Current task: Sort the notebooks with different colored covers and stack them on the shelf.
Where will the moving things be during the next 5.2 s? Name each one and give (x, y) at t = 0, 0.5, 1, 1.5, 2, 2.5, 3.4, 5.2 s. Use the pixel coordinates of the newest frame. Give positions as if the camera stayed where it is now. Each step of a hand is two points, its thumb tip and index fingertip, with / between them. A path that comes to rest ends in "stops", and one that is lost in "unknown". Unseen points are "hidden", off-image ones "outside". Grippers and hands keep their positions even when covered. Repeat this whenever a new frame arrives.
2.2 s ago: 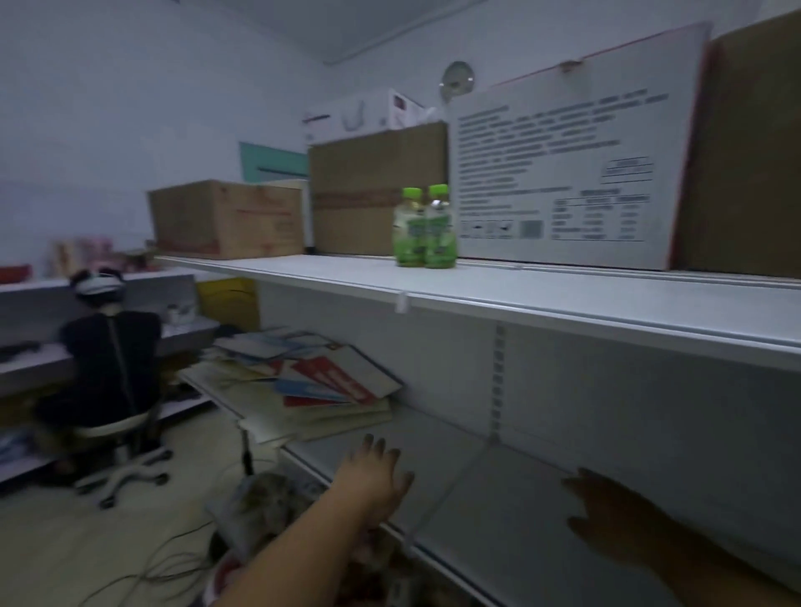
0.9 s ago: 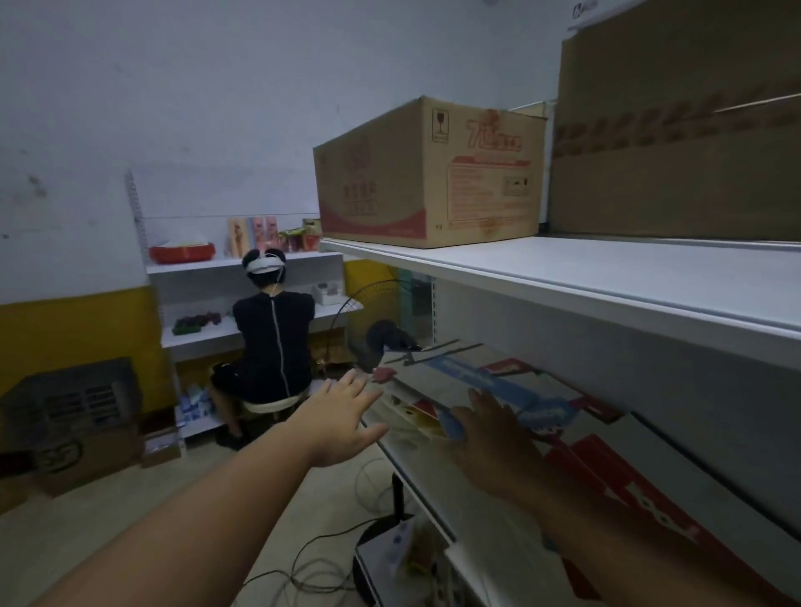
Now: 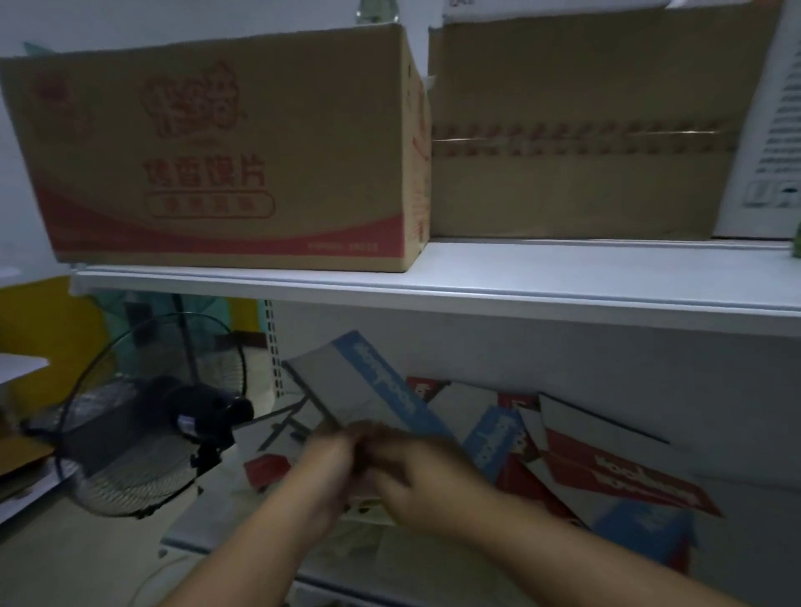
white notebook with blue stripe: (363, 390) (291, 444) (330, 448) (296, 442) (407, 487) hidden hidden hidden
white notebook with red stripe: hidden hidden hidden (354, 383) (352, 394) outside outside hidden
left hand: (375, 425)/(393, 428) (270, 430)/(282, 422) (277, 415)/(289, 411) (212, 409)/(226, 417) unknown
right hand: (359, 462)/(348, 445) (421, 442)/(417, 433) (341, 433)/(342, 395) (379, 391)/(378, 387) (371, 409)/(401, 376) outside unknown

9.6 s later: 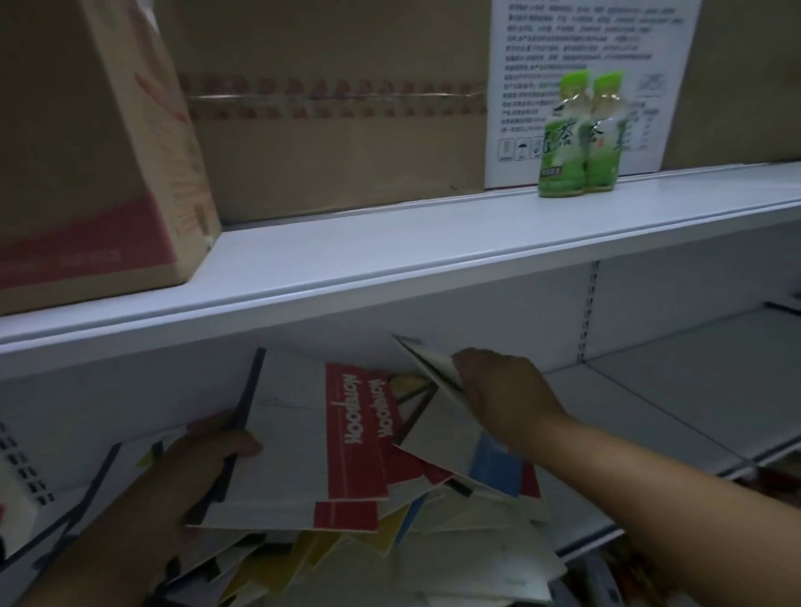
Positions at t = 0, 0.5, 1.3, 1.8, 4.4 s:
white notebook with red stripe: (436, 369) (544, 409) outside outside hidden
right hand: (465, 358)/(446, 352) (648, 461)/(612, 450) outside outside unknown

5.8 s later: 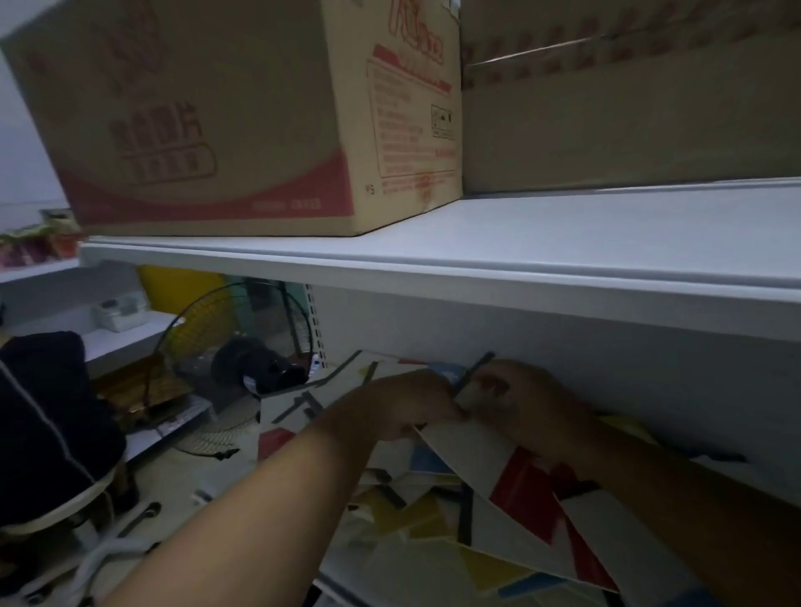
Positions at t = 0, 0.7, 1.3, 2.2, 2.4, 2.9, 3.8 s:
white notebook with red stripe: (494, 457) (280, 387) (340, 313) hidden hidden hidden hidden
white notebook with blue stripe: hidden (392, 395) (316, 394) (434, 591) hidden hidden hidden
white notebook with red stripe: hidden (390, 453) (390, 453) (393, 462) outside hidden hidden
left hand: (465, 417)/(463, 417) (236, 401)/(256, 363) (303, 369)/(311, 349) (395, 397)/(412, 382) (626, 523)/(641, 516) unknown
right hand: (467, 399)/(468, 376) (319, 421)/(397, 400) (373, 381)/(392, 390) (478, 415)/(527, 370) outside/(754, 572) unknown

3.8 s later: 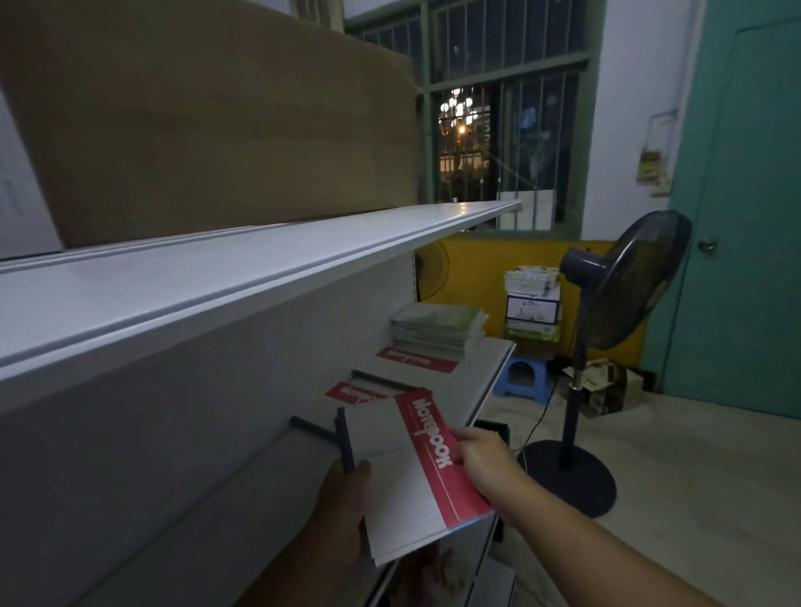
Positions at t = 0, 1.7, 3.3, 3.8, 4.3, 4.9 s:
left hand: (370, 464)/(375, 458) outside unknown
right hand: (448, 451)/(431, 451) (230, 444)/(205, 402) unknown

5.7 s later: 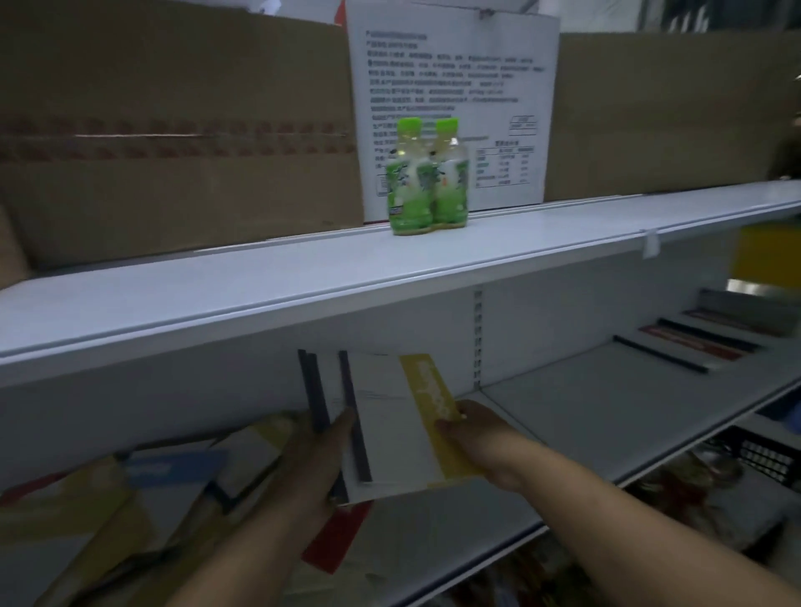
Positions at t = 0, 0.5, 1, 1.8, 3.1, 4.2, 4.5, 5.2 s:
white notebook with yellow stripe: (403, 419) (679, 418) (733, 383) (721, 326) (707, 325) hidden hidden hidden
white notebook with yellow stripe: hidden hidden hidden hidden hidden (46, 545) outside outside
left hand: (353, 402)/(348, 395) (615, 410)/(620, 414) (661, 380)/(657, 380) (666, 342)/(679, 346) (582, 358)/(554, 366) outside outside outside
right hand: (433, 416)/(433, 412) (683, 427)/(667, 410) (771, 397)/(741, 389) (727, 339)/(712, 341) (626, 355)/(602, 331) (131, 549)/(113, 530) outside outside

